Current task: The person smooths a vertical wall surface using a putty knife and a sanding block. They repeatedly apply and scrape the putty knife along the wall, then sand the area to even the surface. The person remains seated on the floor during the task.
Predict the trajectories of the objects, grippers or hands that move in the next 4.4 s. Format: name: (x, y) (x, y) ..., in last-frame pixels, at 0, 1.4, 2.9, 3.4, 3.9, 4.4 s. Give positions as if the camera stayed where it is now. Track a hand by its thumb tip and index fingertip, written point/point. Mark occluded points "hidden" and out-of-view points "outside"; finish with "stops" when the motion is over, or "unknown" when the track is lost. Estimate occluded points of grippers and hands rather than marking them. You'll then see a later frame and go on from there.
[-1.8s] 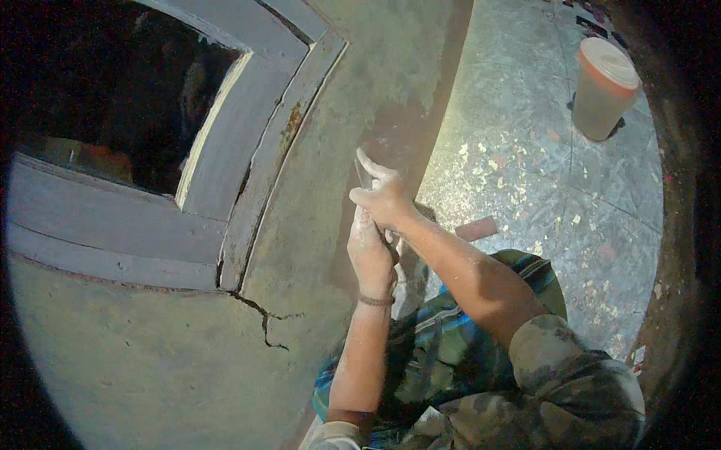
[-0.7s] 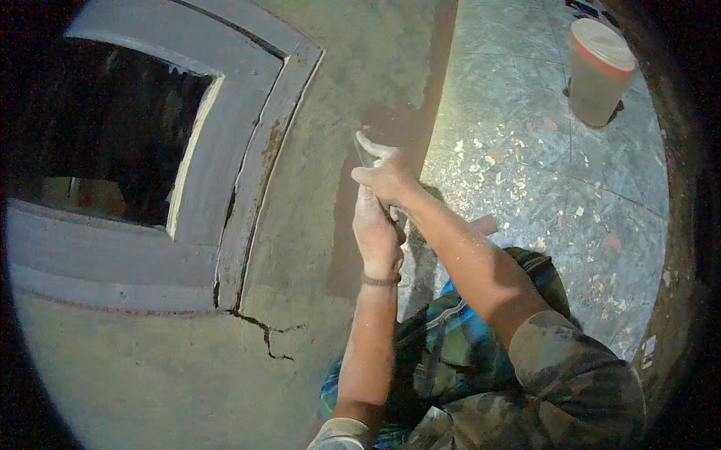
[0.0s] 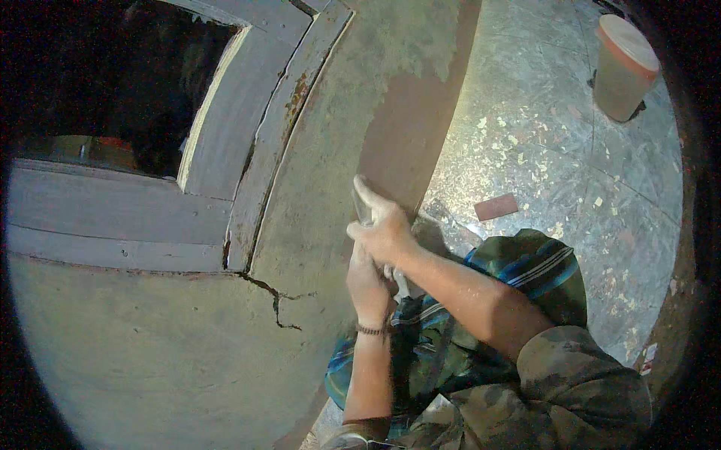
metal putty knife: (363, 217) (380, 169) (391, 138) (366, 224) (390, 144) (374, 262)
left hand: (375, 254)/(373, 236) (392, 197)/(387, 181) (398, 170)/(398, 156) (383, 256)/(374, 236) (397, 174)/(395, 161) (377, 284)/(375, 265)
right hand: (354, 227)/(359, 181) (374, 175)/(382, 139) (384, 150)/(390, 116) (359, 229)/(364, 187) (381, 149)/(390, 115) (489, 211)/(489, 201)

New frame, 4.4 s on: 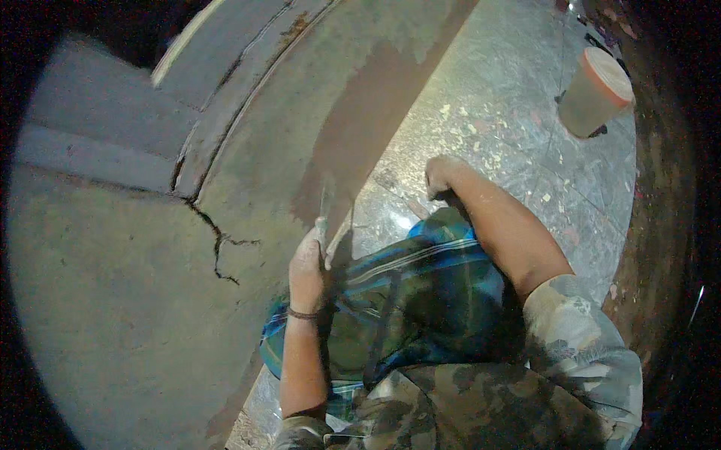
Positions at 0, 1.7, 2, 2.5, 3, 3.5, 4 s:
metal putty knife: (322, 218) (385, 234) (387, 235) (391, 233) stops
reddish sanding block: hidden (304, 34) (286, 20) (297, 7) (288, 10) (269, 37) (290, 9)
left hand: (323, 241)/(322, 222) (386, 245)/(368, 245) (391, 245)/(374, 244) stops
right hand: (438, 190)/(439, 182) (327, 47)/(335, 50) (300, 36)/(320, 43) (308, 37)/(324, 43) (303, 36)/(317, 36) (292, 45)/(309, 46) (307, 39)/(320, 37)

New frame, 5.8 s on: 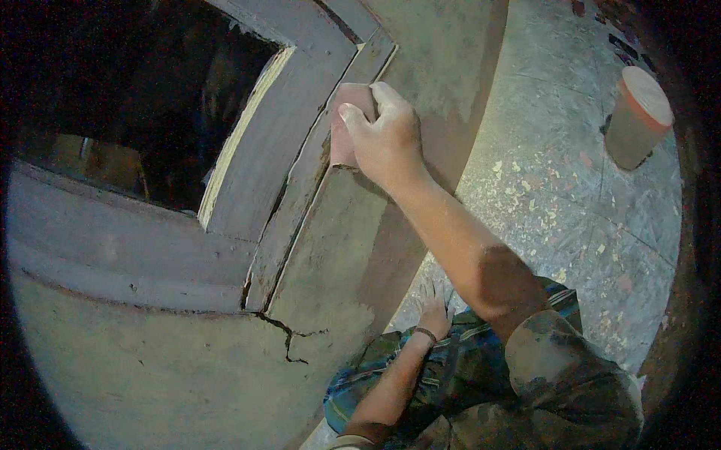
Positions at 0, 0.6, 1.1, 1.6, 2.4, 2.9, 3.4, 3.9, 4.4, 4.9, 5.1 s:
metal putty knife: (448, 299) (448, 299) (448, 299) (448, 299) (448, 299) (448, 299) (448, 283) (362, 233) (343, 192) (347, 187) (350, 184)
reddish sanding block: (351, 126) (363, 119) (444, 197) (450, 177) (416, 198) (357, 149) (469, 229) (494, 255) stops
left hand: (450, 312)/(442, 289) (452, 310)/(442, 286) (422, 295)/(412, 271) (335, 201)/(333, 150) (312, 307)/(305, 255) (456, 306)/(440, 279) (450, 294)/(437, 286) (376, 266)/(379, 247) (353, 249)/(346, 229) (353, 241)/(343, 220) (353, 240)/(351, 220)
right hand: (342, 119)/(357, 115) (348, 112)/(359, 113) (434, 181)/(437, 182) (443, 159)/(438, 160) (401, 186)/(402, 185) (343, 129)/(357, 136) (458, 227)/(470, 220) (359, 218)/(371, 161) (330, 194)/(344, 153) (328, 188)/(340, 149) (330, 186)/(343, 143)

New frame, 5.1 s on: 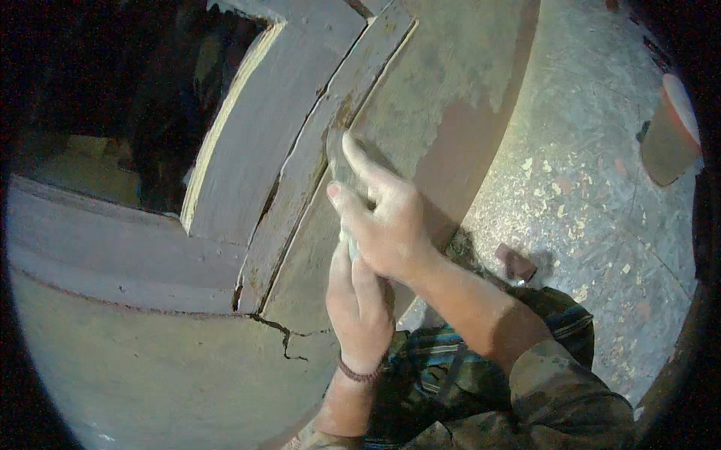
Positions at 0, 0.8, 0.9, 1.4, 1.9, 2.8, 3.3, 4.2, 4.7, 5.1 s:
metal putty knife: (345, 189) (344, 185) (344, 185) (349, 185) (356, 174) (361, 188) (363, 178) (363, 175) (360, 175) (363, 170)
left hand: (353, 247)/(357, 221) (355, 244)/(356, 219) (358, 245)/(354, 221) (359, 243)/(371, 224) (367, 235)/(369, 213) (367, 236)/(384, 229) (359, 243)/(385, 262) (360, 243)/(372, 240) (350, 240)/(362, 236) (356, 234)/(364, 222)
right hand: (333, 181)/(351, 131) (335, 182)/(351, 134) (333, 179)/(349, 133) (337, 181)/(350, 137) (344, 174)/(359, 126) (347, 170)/(371, 121) (350, 168)/(342, 165) (343, 165)/(338, 167) (336, 163)/(329, 169) (342, 164)/(339, 167)

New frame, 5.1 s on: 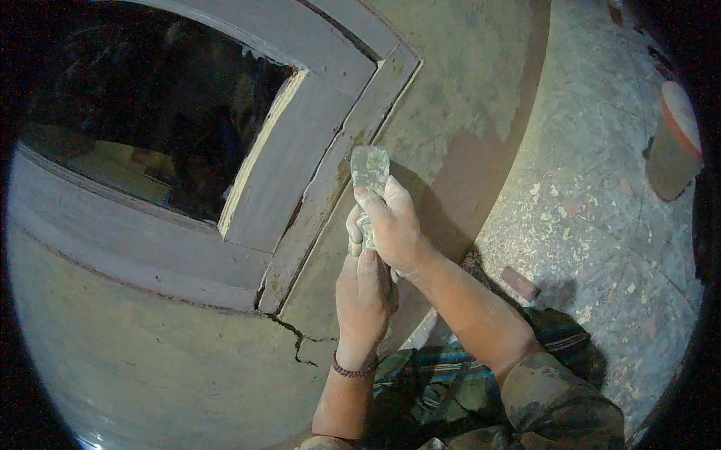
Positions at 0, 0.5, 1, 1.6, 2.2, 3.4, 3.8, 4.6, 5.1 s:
metal putty knife: (368, 197) (347, 220) (340, 213) (400, 301) (413, 328) (457, 330) (458, 331) (454, 321) (422, 318)
reddish sanding block: (519, 283) (519, 283) (519, 283) (504, 265) (490, 248) (405, 72) (378, 71) (398, 182) (474, 249)
left hand: (366, 250)/(375, 241) (355, 278)/(338, 247) (349, 264)/(340, 232) (397, 326)/(398, 324) (409, 344)/(413, 346) (448, 352)/(445, 344) (450, 349)/(445, 343) (454, 337)/(449, 327) (421, 335)/(427, 335)
right hand: (357, 190)/(354, 193) (341, 211)/(331, 217) (338, 193)/(332, 210) (503, 286)/(511, 266) (487, 246)/(499, 238) (406, 65)/(420, 71) (384, 76)/(402, 75) (403, 160)/(423, 158) (472, 254)/(486, 249)

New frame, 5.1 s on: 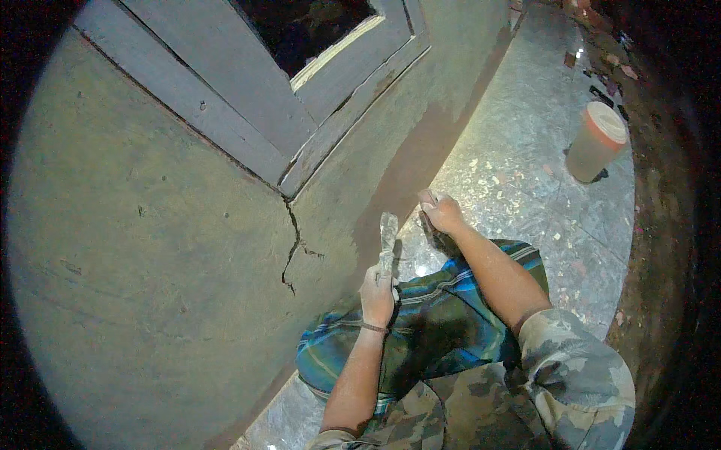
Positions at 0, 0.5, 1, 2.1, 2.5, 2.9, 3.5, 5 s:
metal putty knife: (385, 254) (374, 253) (392, 254) (402, 269) (414, 258) (418, 262) (405, 263) (349, 278)
reddish sanding block: (427, 199) (418, 202) (406, 90) (409, 88) (396, 96) (369, 138) (334, 177) (453, 210)
left hand: (386, 270)/(389, 273) (376, 270)/(381, 270) (394, 272)/(393, 274) (408, 278)/(400, 274) (418, 273)/(409, 268) (422, 274)/(414, 270) (423, 271)/(418, 262) (361, 308)/(358, 299)
right hand: (423, 206)/(432, 206) (414, 204)/(419, 201) (405, 86)/(408, 88) (393, 97)/(400, 97) (388, 98)/(396, 94) (367, 133)/(376, 128) (326, 177)/(335, 175) (341, 274)/(354, 244)

